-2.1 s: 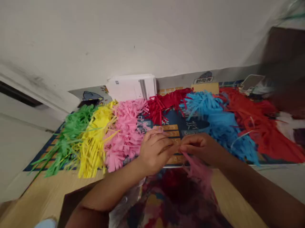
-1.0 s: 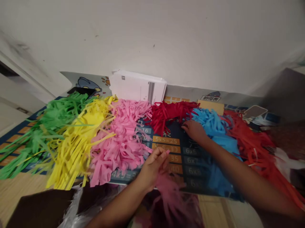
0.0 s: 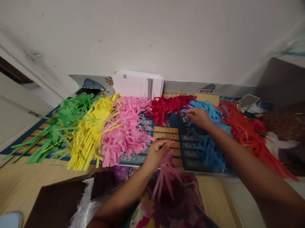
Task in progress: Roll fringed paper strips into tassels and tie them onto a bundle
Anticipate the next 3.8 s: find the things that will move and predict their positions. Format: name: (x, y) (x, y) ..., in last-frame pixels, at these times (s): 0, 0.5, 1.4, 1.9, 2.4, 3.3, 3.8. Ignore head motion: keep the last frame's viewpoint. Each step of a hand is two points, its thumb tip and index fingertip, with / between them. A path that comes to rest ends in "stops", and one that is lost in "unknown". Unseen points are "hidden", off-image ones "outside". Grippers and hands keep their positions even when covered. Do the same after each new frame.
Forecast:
pink paper tassel: (167, 171) (170, 169) (172, 170) (174, 169) (180, 168) (184, 154) (180, 165)
white string: (235, 142) (235, 142) (235, 142) (235, 142) (235, 142) (232, 146) (241, 150)
left hand: (173, 142)/(174, 143) (177, 144)/(180, 145) (179, 148)/(180, 146) (184, 151)/(183, 148) (187, 152)/(187, 151) (181, 144)/(182, 146) (186, 145)/(182, 146)
right hand: (188, 115)/(184, 115) (182, 146)/(182, 143) (182, 148)/(182, 147) (185, 151)/(182, 151) (191, 150)/(187, 151) (233, 136)/(230, 136) (250, 137)/(245, 138)

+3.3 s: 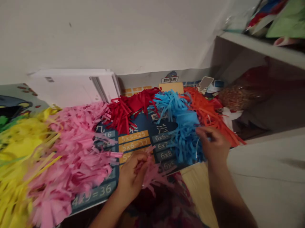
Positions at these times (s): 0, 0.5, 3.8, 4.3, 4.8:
pink paper tassel: (152, 172) (150, 185) hidden hidden hidden
yellow fringed paper strip: (17, 158) (17, 158) (17, 158) (10, 171) outside
white string: (198, 141) (206, 140) hidden hidden hidden
left hand: (147, 159)/(149, 161) (150, 163)/(150, 160) outside outside outside
right hand: (197, 130)/(195, 129) (211, 126)/(208, 126) unknown

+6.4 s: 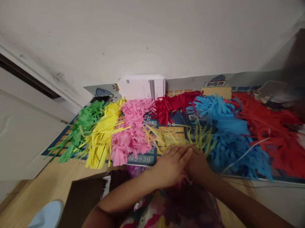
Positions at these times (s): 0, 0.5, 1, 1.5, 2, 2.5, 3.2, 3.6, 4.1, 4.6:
yellow fringed paper strip: (177, 143) (178, 148) (178, 146) (178, 146) (183, 145) (181, 141) (178, 143) stops
left hand: (189, 179)/(191, 153) (173, 144)/(167, 149) (172, 140)/(171, 138) (169, 138)/(169, 131) (174, 143)/(176, 143) (174, 147)/(175, 143) (169, 138)/(167, 143) (169, 138)/(166, 141) (172, 144)/(174, 143) (172, 145)/(172, 141)
right hand: (181, 159)/(174, 157) (186, 144)/(189, 149) (187, 144)/(190, 148) (188, 142)/(190, 147) (192, 141)/(192, 140) (188, 144)/(188, 147) (187, 144)/(188, 147) (188, 143)/(191, 148) (184, 146)/(184, 149) (183, 144)/(183, 148)

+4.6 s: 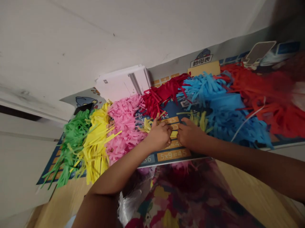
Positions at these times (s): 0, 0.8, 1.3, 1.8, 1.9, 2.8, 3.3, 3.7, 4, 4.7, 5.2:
yellow fringed paper strip: (174, 134) (176, 135) (176, 135) (176, 134) (175, 134) (177, 137) (177, 137) (178, 138) (178, 138) (175, 132) (185, 164)
left hand: (169, 139)/(169, 135) (166, 137)/(165, 139) (166, 135)/(165, 135) (173, 136)/(172, 137) (173, 136)/(172, 137) (169, 136)/(167, 139) (169, 140)/(170, 139) (168, 138)/(167, 139) (168, 137)/(166, 139) (176, 136)/(173, 139) (174, 149)/(177, 147)
right hand: (180, 136)/(181, 139) (186, 132)/(188, 134) (187, 131)/(188, 132) (178, 132)/(181, 134) (178, 133)/(180, 135) (187, 134)/(190, 136) (189, 134)/(187, 138) (187, 136)/(190, 137) (188, 135)/(191, 137) (178, 134)/(181, 139) (175, 153)/(180, 153)

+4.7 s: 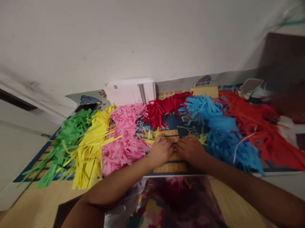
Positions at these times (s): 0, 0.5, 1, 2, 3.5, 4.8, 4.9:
yellow fringed paper strip: (175, 143) (184, 174) (173, 168) (170, 171) (179, 164) (180, 160) (180, 160)
left hand: (175, 147)/(172, 149) (175, 159)/(178, 157) (175, 153)/(178, 152) (171, 152)/(175, 152) (180, 154)/(181, 153) (180, 150)/(184, 149) (180, 150)/(184, 149)
right hand: (177, 145)/(179, 150) (176, 162)/(179, 163) (175, 152)/(178, 153) (176, 152)/(174, 149) (184, 152)/(182, 152) (186, 149)/(182, 149) (185, 149)/(181, 149)

